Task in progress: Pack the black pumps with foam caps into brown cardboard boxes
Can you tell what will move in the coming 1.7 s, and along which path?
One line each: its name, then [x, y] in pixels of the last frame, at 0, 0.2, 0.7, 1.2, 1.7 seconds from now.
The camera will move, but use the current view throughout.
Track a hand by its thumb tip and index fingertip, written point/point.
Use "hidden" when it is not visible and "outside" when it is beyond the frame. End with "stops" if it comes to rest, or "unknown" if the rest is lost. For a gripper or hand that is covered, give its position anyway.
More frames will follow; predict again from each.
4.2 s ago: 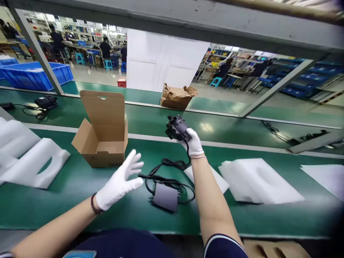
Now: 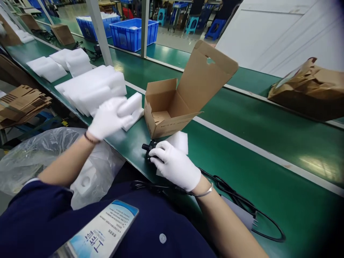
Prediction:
black pump: [155, 151] [154, 153] [156, 154] [158, 156] [157, 170]
white foam cap: [177, 145] [177, 146] [175, 141] [174, 155] [175, 165]
white foam cap: [131, 110] [131, 114] [142, 143] [145, 146] [144, 147]
left hand: [135, 123]/[131, 114] [132, 117]/[132, 109] [149, 156]/[155, 145] [145, 138]/[144, 133] [184, 171]/[180, 149]
right hand: [153, 158]/[150, 157] [152, 158]/[150, 157] [149, 151]/[149, 151] [169, 167]/[171, 173] [170, 212]/[167, 205]

